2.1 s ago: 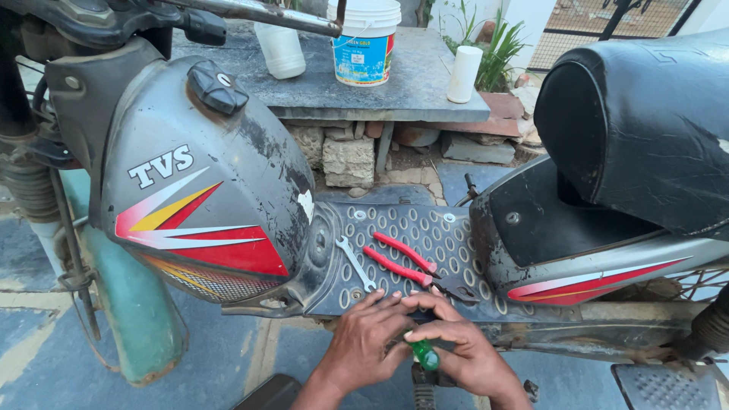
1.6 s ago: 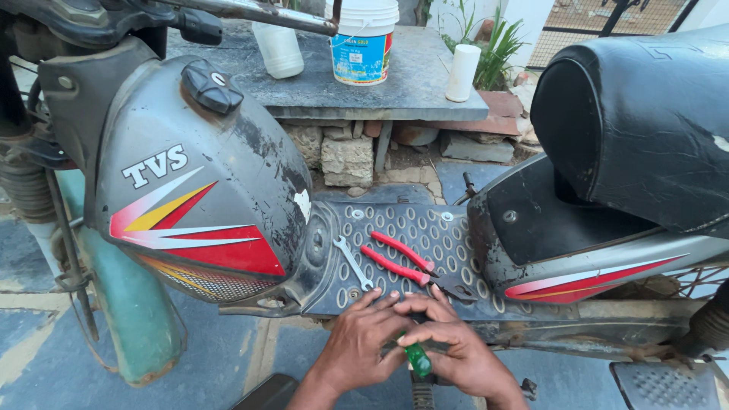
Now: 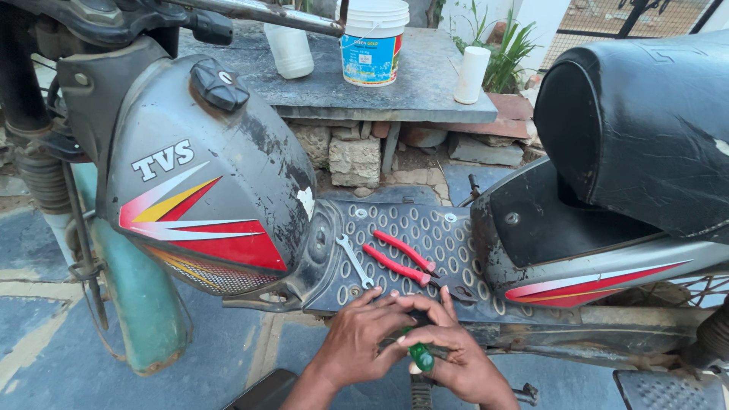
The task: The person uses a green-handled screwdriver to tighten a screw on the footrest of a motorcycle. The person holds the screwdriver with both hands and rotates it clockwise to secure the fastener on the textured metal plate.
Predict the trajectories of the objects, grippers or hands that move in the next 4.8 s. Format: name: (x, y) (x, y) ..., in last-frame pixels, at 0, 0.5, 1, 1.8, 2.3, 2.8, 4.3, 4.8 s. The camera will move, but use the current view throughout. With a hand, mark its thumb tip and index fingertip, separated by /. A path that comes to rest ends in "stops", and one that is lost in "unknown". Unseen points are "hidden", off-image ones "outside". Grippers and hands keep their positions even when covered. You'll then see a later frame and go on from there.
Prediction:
green-handled screwdriver: (417, 351) (418, 347) (417, 348) (418, 349) (427, 341) (398, 347) (363, 362) (364, 352)
left hand: (408, 348)/(409, 322) (407, 344)/(408, 320) (409, 343)/(410, 318) (406, 347)/(410, 318) (398, 360)/(398, 310) (373, 363)/(374, 321) (362, 365)/(360, 348) (361, 356)/(366, 339)
right hand: (409, 372)/(401, 347) (417, 369)/(405, 343) (418, 368)/(403, 343) (402, 371)/(409, 339) (414, 363)/(415, 339) (388, 363)/(394, 336) (349, 380)/(358, 372) (348, 386)/(357, 371)

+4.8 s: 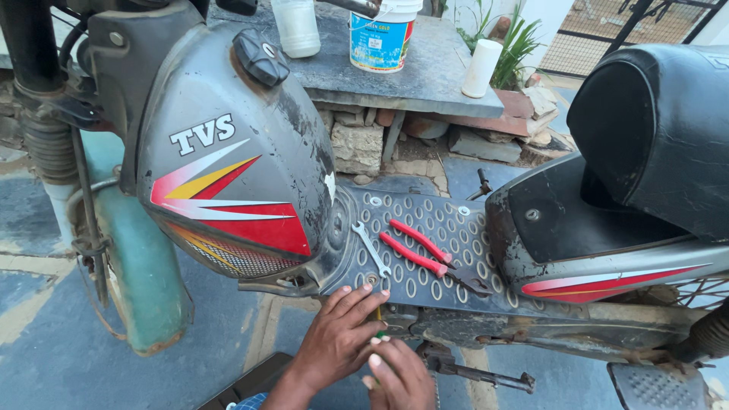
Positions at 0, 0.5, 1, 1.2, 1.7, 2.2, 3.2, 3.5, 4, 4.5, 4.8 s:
left hand: (376, 344)/(381, 327) (377, 344)/(380, 332) (375, 353)/(385, 334) (371, 352)/(385, 328) (370, 340)/(369, 333) (372, 343)/(368, 335) (373, 340)/(377, 328) (372, 343)/(379, 331) (369, 349)/(373, 335) (368, 350)/(378, 330) (368, 349)/(372, 329)
right hand: (364, 373)/(375, 358) (358, 378)/(374, 357) (353, 375)/(364, 367) (363, 380)/(358, 373) (356, 386)/(354, 382) (350, 384)/(386, 379) (366, 370)/(371, 356) (352, 373)/(379, 365) (357, 374)/(367, 371) (365, 376)/(360, 366) (357, 380)/(365, 374)

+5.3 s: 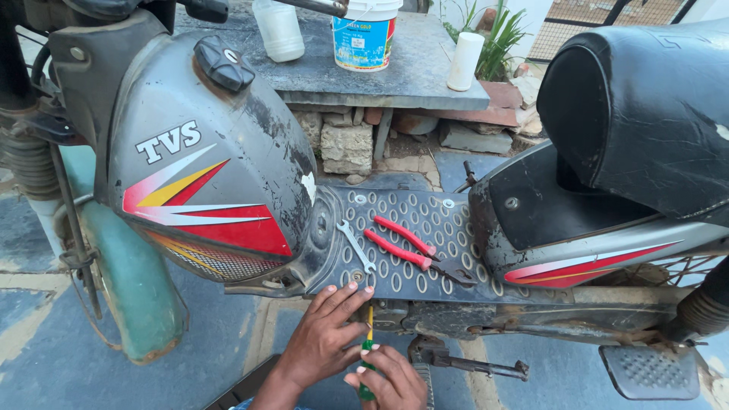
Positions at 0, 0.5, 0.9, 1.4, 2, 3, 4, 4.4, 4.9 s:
right hand: (344, 377)/(365, 372) (344, 380)/(371, 376) (346, 378)/(375, 373) (344, 379)/(363, 372) (342, 381)/(367, 372) (355, 369)/(364, 365) (358, 380)/(363, 378) (356, 379)/(370, 377) (360, 380)/(385, 369)

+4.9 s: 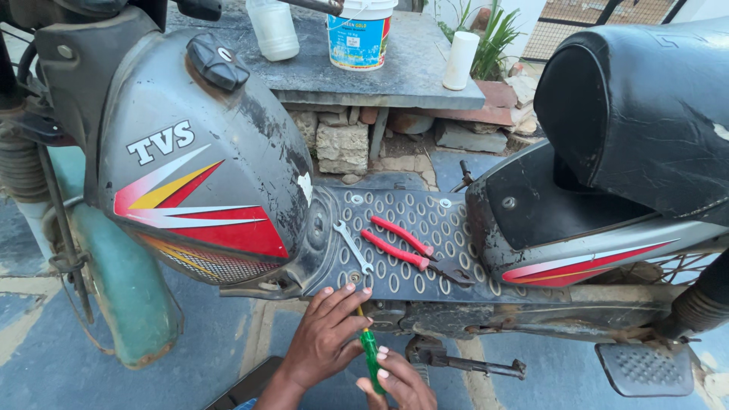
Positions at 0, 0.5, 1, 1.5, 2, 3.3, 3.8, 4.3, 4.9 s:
left hand: (365, 343)/(365, 323) (367, 344)/(354, 297) (364, 340)/(352, 301) (366, 341)/(354, 306) (368, 341)/(353, 307) (360, 333)/(356, 324) (357, 329)/(364, 318) (360, 333)/(357, 324) (360, 335)/(353, 326)
right hand: (358, 382)/(383, 371) (356, 377)/(381, 370) (354, 373)/(380, 368) (355, 374)/(381, 367) (355, 373)/(380, 366) (339, 386)/(373, 371) (363, 376)/(371, 368) (346, 384)/(375, 375) (339, 392)/(377, 380)

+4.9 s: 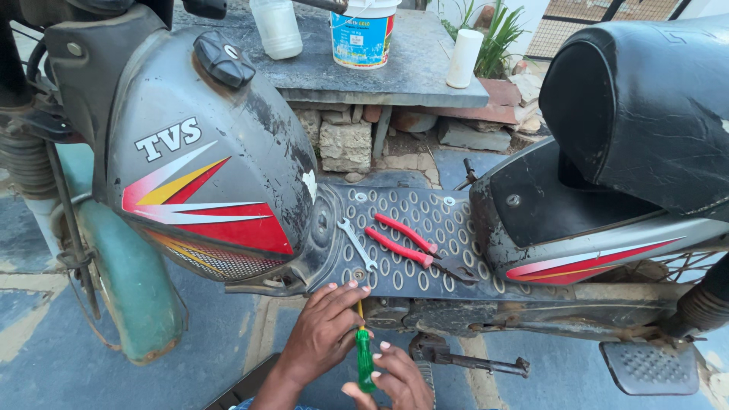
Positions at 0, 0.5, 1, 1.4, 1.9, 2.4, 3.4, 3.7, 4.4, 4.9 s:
left hand: (363, 332)/(356, 323) (359, 334)/(366, 322) (360, 330)/(360, 321) (360, 330)/(357, 321) (361, 330)/(361, 321) (362, 330)/(359, 322) (358, 332)/(364, 318) (362, 332)/(363, 322) (364, 332)/(365, 322) (363, 334)/(371, 321)
right hand: (343, 389)/(380, 376) (357, 379)/(367, 370) (354, 386)/(380, 371) (343, 387)/(376, 374) (361, 382)/(365, 371) (348, 395)/(375, 368) (357, 383)/(381, 371) (359, 384)/(382, 366) (362, 379)/(381, 370) (363, 383)/(369, 370)

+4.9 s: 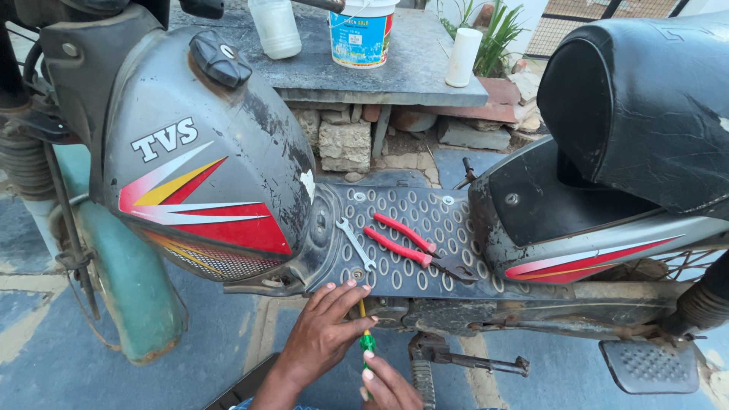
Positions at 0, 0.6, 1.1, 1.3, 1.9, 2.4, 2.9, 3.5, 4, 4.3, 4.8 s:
right hand: (362, 383)/(369, 371) (368, 384)/(379, 375) (362, 382)/(382, 372) (348, 390)/(383, 374) (350, 386)/(378, 375) (346, 388)/(379, 374) (350, 394)/(375, 371) (364, 387)/(372, 370) (359, 380)/(367, 368) (349, 384)/(378, 368) (364, 385)/(370, 368)

